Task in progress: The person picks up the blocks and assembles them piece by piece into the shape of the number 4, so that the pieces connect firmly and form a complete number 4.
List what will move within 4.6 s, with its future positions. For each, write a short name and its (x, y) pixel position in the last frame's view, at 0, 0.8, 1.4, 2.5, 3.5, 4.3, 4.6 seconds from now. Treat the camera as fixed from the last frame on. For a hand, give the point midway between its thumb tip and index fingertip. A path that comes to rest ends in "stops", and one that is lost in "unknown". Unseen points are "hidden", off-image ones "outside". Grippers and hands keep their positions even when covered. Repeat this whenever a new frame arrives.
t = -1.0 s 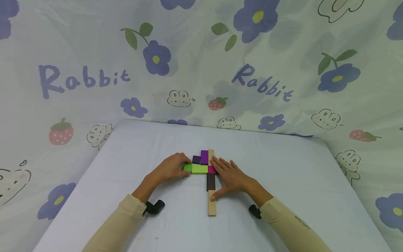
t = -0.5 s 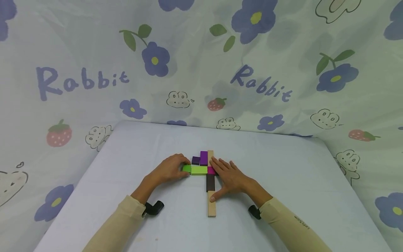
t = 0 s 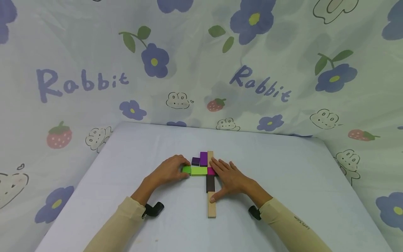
left hand: (182, 172) (182, 173) (183, 173) (184, 173) (185, 172) (187, 160) (188, 159)

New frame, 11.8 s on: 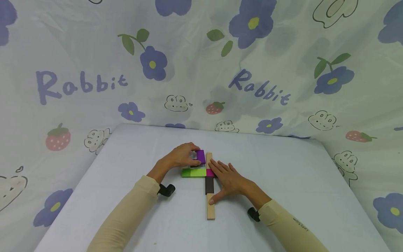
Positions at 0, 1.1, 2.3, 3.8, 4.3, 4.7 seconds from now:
purple rectangular block: (201, 157) (195, 157) (187, 159) stops
left hand: (193, 157) (188, 158) (179, 160) stops

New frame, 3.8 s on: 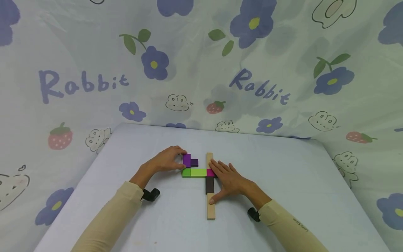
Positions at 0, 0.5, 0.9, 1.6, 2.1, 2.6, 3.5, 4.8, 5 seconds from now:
left hand: (179, 161) (180, 162) (180, 162) (181, 161) (181, 161) (183, 159) (189, 158) (193, 162) (193, 163)

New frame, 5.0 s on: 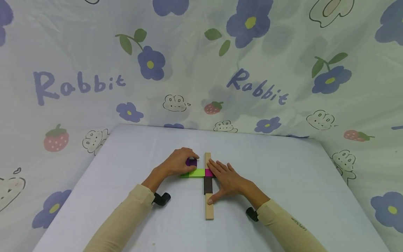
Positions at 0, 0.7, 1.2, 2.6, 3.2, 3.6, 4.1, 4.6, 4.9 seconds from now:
small dark purple cube block: (193, 162) (193, 163) (193, 162) (191, 155) (189, 152) (187, 151) stops
left hand: (190, 164) (190, 163) (190, 164) (189, 156) (186, 153) (184, 152) stops

